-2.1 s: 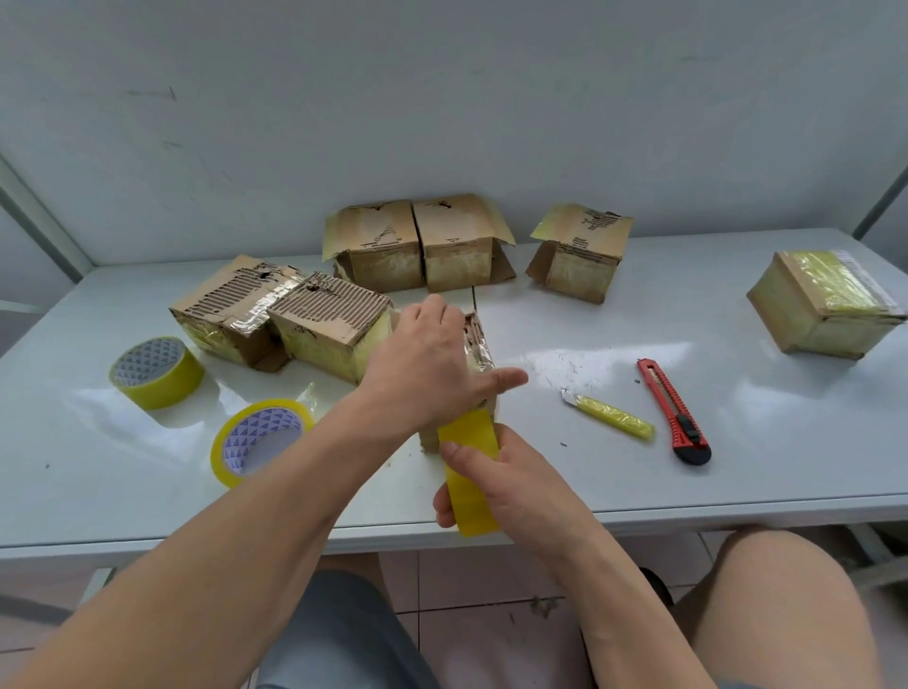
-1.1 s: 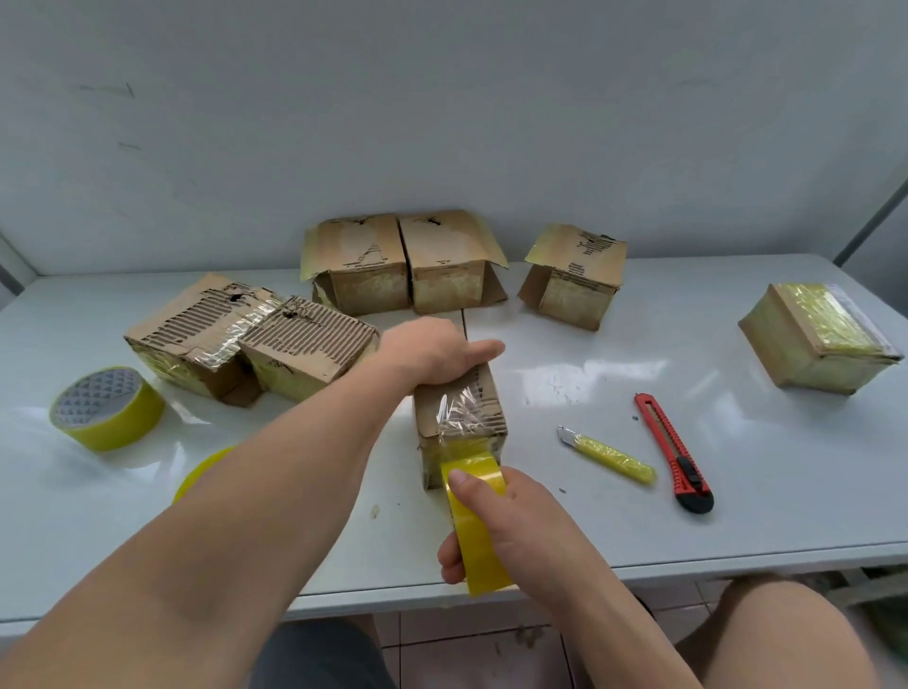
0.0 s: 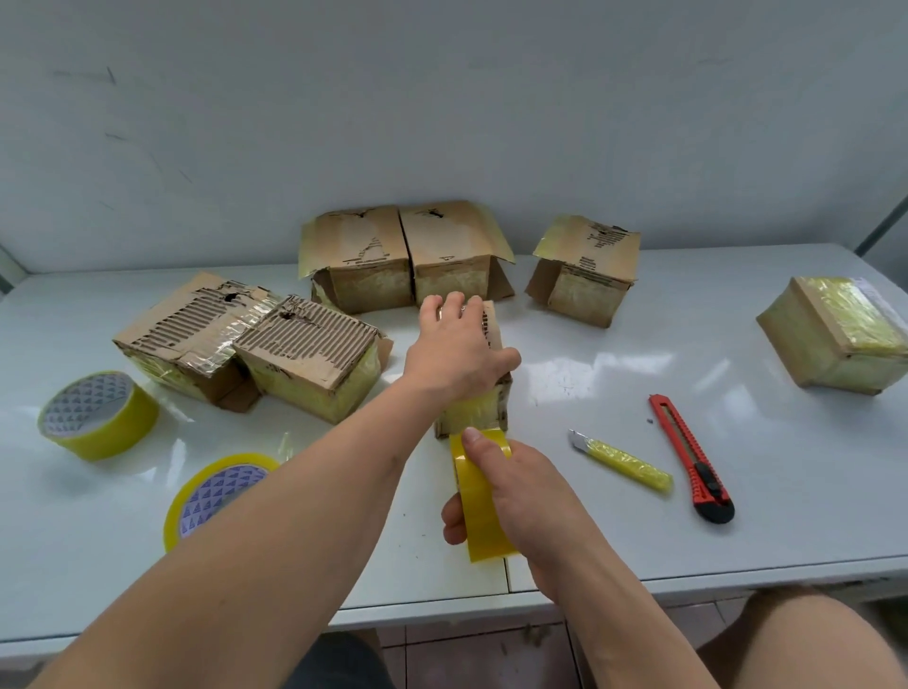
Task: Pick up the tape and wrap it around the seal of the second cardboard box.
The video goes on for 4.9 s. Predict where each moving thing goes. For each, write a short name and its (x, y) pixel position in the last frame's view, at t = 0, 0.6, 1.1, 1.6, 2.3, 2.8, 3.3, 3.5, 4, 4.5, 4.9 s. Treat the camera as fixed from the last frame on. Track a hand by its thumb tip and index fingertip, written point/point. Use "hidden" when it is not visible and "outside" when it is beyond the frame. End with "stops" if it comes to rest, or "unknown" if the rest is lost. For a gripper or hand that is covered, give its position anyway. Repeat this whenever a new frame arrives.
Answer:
yellow tape roll: (482, 496) (486, 489) (490, 485) (487, 490) (476, 493) (465, 503) (450, 508) (449, 528) (438, 506) stops
small yellow knife: (621, 462) (605, 458) (591, 456) (536, 409) (584, 461) stops
left hand: (507, 347)/(472, 295) (453, 357)/(424, 371) (482, 427)/(481, 437) (480, 424)/(485, 426) (480, 422)/(481, 424) (466, 428)/(471, 428) (465, 440)/(468, 442) (457, 453)/(463, 457) (444, 413)/(456, 425) (449, 423)/(466, 425) (448, 424)/(463, 420)
right hand: (471, 425)/(463, 459) (571, 435)/(571, 429) (600, 468)/(586, 458) (519, 395)/(500, 380) (551, 393)/(530, 355) (453, 408)/(450, 382) (453, 406)/(456, 384) (448, 399)/(452, 377) (475, 416)/(474, 408) (446, 456)/(458, 414) (442, 450)/(448, 427)

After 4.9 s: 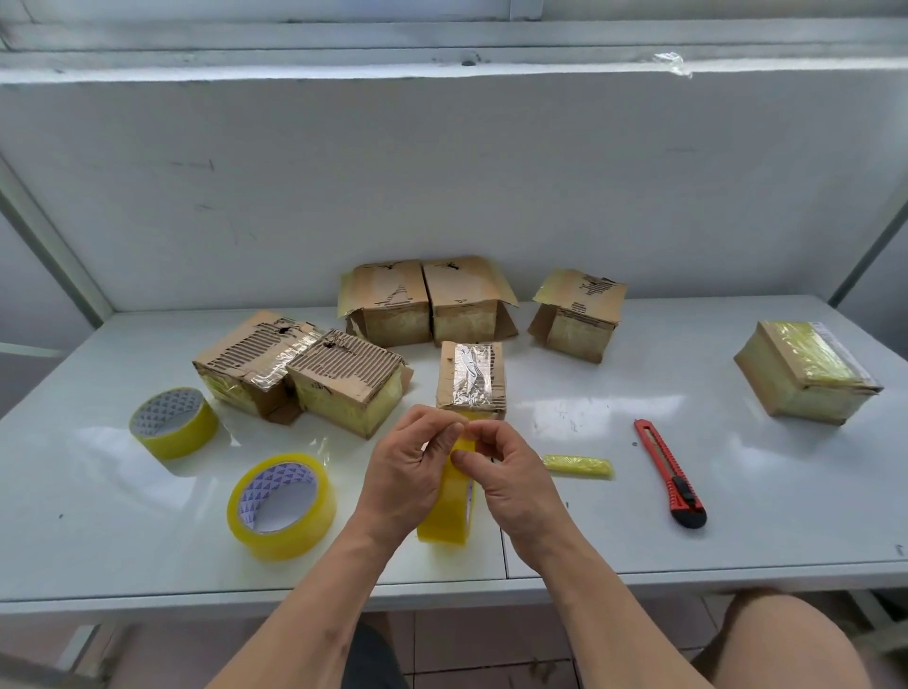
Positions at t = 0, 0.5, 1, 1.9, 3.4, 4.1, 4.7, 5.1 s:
small taped cardboard box: (471, 385) (471, 385) (471, 385) (471, 385) (469, 410) (481, 405) (488, 395) (496, 392)
yellow tape roll: (448, 493) (452, 493) (452, 494) (393, 483) (394, 496) stops
left hand: (457, 426)/(468, 424) (452, 424)/(456, 396) (448, 425)/(456, 434) (432, 439)/(416, 418) (490, 337)/(482, 329) (492, 344)/(474, 369) (505, 339)/(490, 337) (497, 336)/(471, 342)
right hand: (452, 448)/(457, 431) (473, 424)/(457, 435) (472, 422)/(459, 429) (484, 399)/(473, 394) (522, 393)/(505, 411) (494, 381)/(492, 392) (520, 365)/(499, 390) (508, 378)/(501, 389)

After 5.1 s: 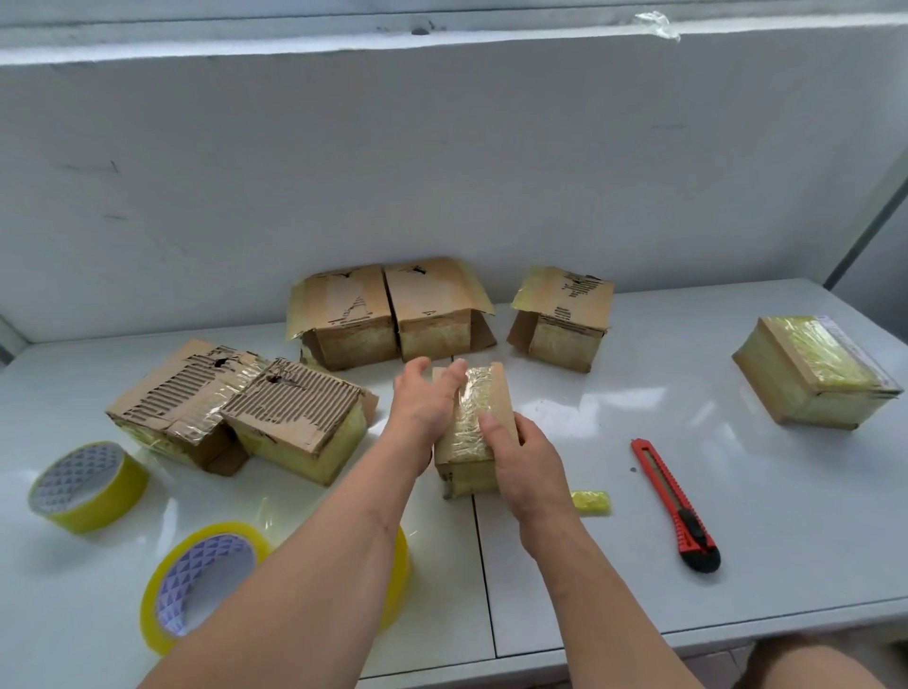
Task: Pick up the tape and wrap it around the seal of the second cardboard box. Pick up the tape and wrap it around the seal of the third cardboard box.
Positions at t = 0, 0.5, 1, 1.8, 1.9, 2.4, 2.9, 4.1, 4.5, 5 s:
small taped cardboard box: (472, 426) (466, 433) (469, 430) (505, 419) (522, 431) (707, 431) (734, 387) stops
cardboard box with torn corrugated top: (298, 419) (298, 419) (298, 419) (298, 419) (298, 419) (298, 419) (298, 419) (312, 406) (437, 444) (442, 453)
left hand: (471, 357)/(443, 361) (456, 341)/(458, 356) (474, 377)/(443, 375) (461, 334)/(469, 349) (459, 340)/(465, 360) (624, 401)/(614, 412) (698, 391)/(686, 401) (306, 411)/(274, 405) (414, 435)/(367, 409) (424, 405)/(383, 395)
right hand: (485, 410)/(479, 421) (496, 416)/(478, 433) (477, 417)/(476, 437) (536, 413)/(517, 423) (559, 424)/(539, 429) (743, 426)/(722, 442) (771, 383)/(772, 381) (338, 391)/(357, 373) (473, 435)/(483, 451) (472, 435)/(482, 453)

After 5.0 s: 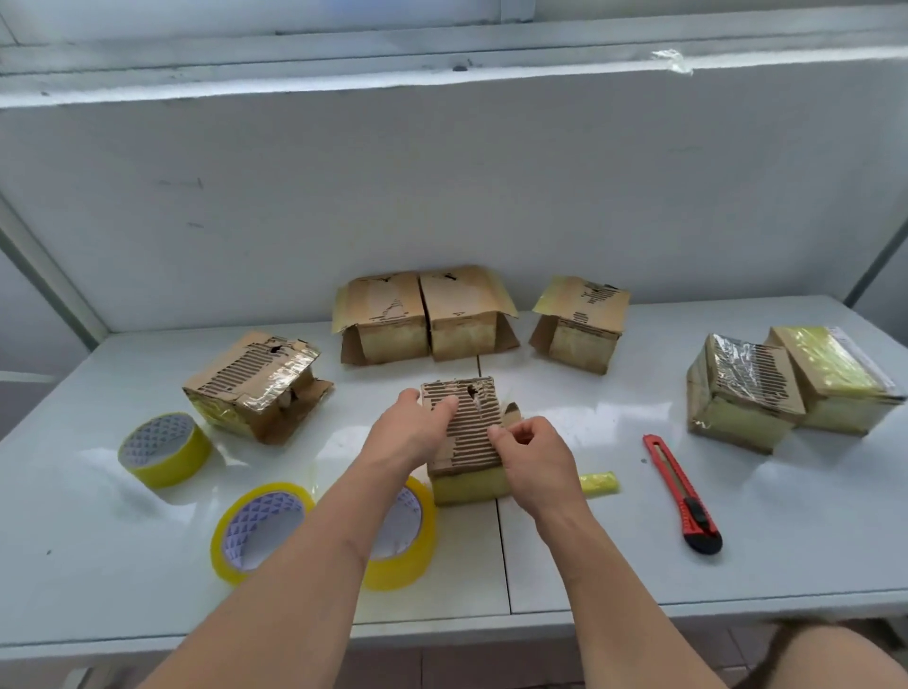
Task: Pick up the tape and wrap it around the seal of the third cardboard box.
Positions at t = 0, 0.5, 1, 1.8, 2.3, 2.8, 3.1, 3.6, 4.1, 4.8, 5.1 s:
yellow tape roll: (384, 533) (384, 533) (384, 533) (384, 533) (384, 533) (384, 533) (378, 550) (436, 450) (482, 421) (509, 421) (502, 409)
left hand: (453, 391)/(416, 383) (480, 405)/(456, 400) (470, 367)/(446, 389) (473, 368)/(456, 385) (489, 377)/(474, 399) (374, 449)/(394, 420) (400, 506)/(401, 492) (428, 418)/(424, 400) (480, 344)/(478, 357) (464, 348)/(466, 360) (467, 366)/(463, 378)
right hand: (494, 419)/(503, 436) (482, 381)/(477, 387) (490, 359)/(480, 382) (475, 385)/(476, 400) (465, 401)/(472, 394) (470, 405)/(484, 388) (460, 430)/(471, 410) (464, 415)/(442, 462) (477, 370)/(456, 400) (473, 392)/(477, 412) (463, 368)/(470, 402)

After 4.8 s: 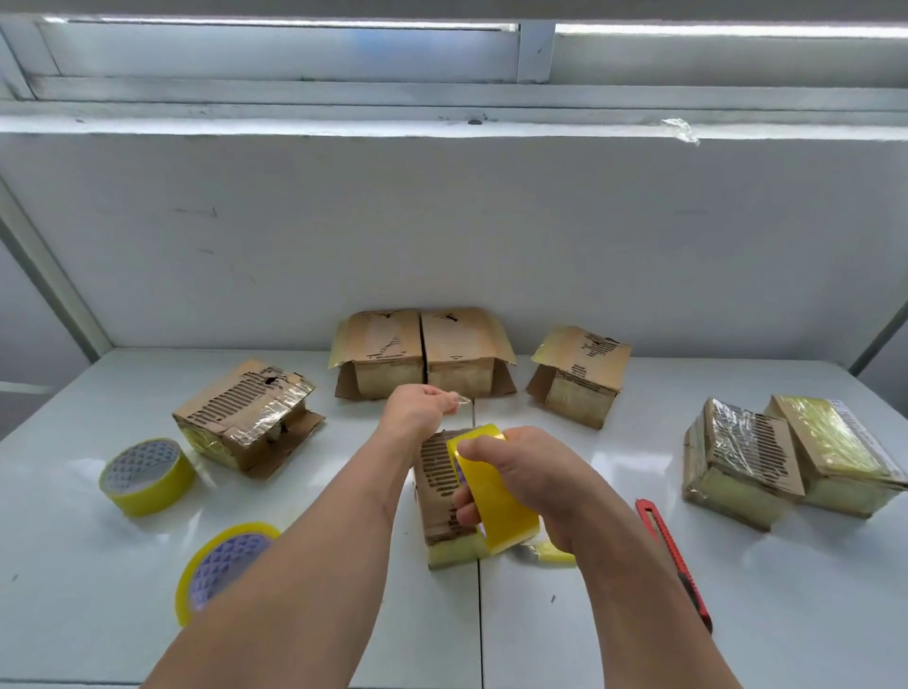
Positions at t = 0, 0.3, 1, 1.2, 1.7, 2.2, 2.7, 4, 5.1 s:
yellow tape roll: (492, 487) (488, 474) (489, 476) (496, 489) (501, 529) (508, 590) (495, 599) (443, 579) (458, 596)
cardboard box with torn corrugated top: (458, 496) (458, 496) (462, 502) (459, 501) (459, 506) (467, 507) (470, 508) (454, 478) (450, 472)
left hand: (458, 395)/(459, 408) (461, 412)/(456, 424) (477, 431)/(460, 444) (488, 418)/(466, 440) (499, 422)/(476, 442) (493, 419)/(478, 429) (507, 418)/(469, 415) (498, 501)/(458, 416) (475, 432)/(432, 396)
right hand: (459, 451)/(462, 470) (452, 424)/(457, 459) (465, 432)/(466, 452) (474, 447)/(474, 460) (479, 474)/(476, 494) (486, 530)/(490, 550) (478, 551)/(483, 568) (419, 554)/(432, 537) (462, 526)/(450, 568)

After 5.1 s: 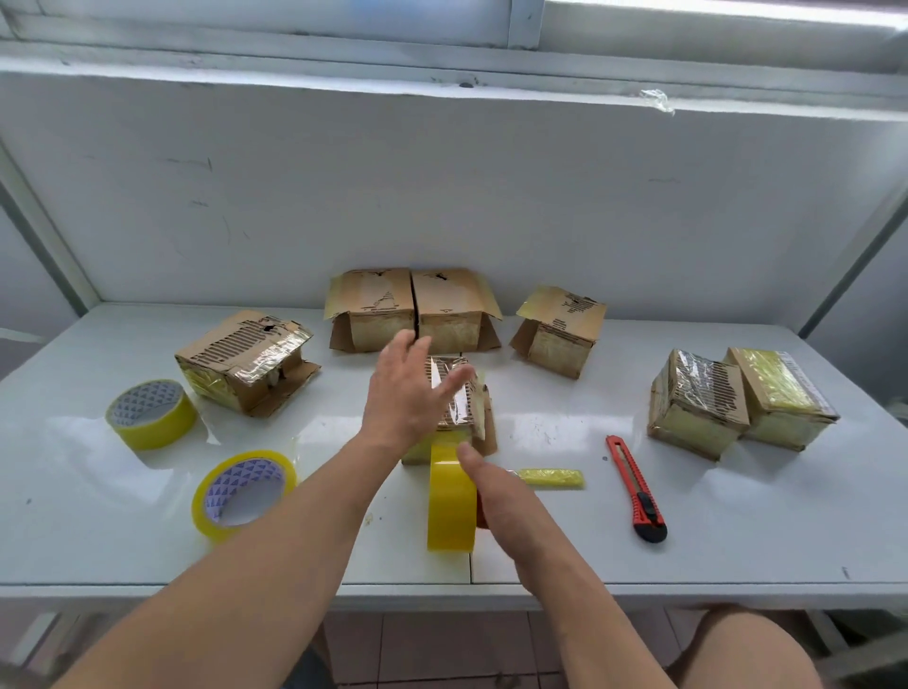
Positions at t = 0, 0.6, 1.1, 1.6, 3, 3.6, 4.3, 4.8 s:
yellow tape roll: (453, 497) (450, 505) (454, 506) (455, 506) (447, 522) (447, 489) (467, 439) (465, 432)
small yellow knife: (543, 477) (518, 478) (494, 418) (473, 440) (541, 466) (541, 466) hidden hidden
left hand: (468, 364)/(426, 339) (440, 452)/(451, 461) (442, 448)/(451, 448) (444, 449)/(451, 443) (428, 451)/(437, 459) (420, 424)/(429, 431) (432, 294)/(434, 295) (434, 327)/(433, 328)
right hand: (457, 438)/(445, 476) (530, 482)/(522, 468) (496, 412)/(497, 428) (469, 433)/(472, 435) (443, 446)/(439, 416) (441, 447)/(455, 493) (447, 409)/(449, 417) (438, 384)/(445, 401)

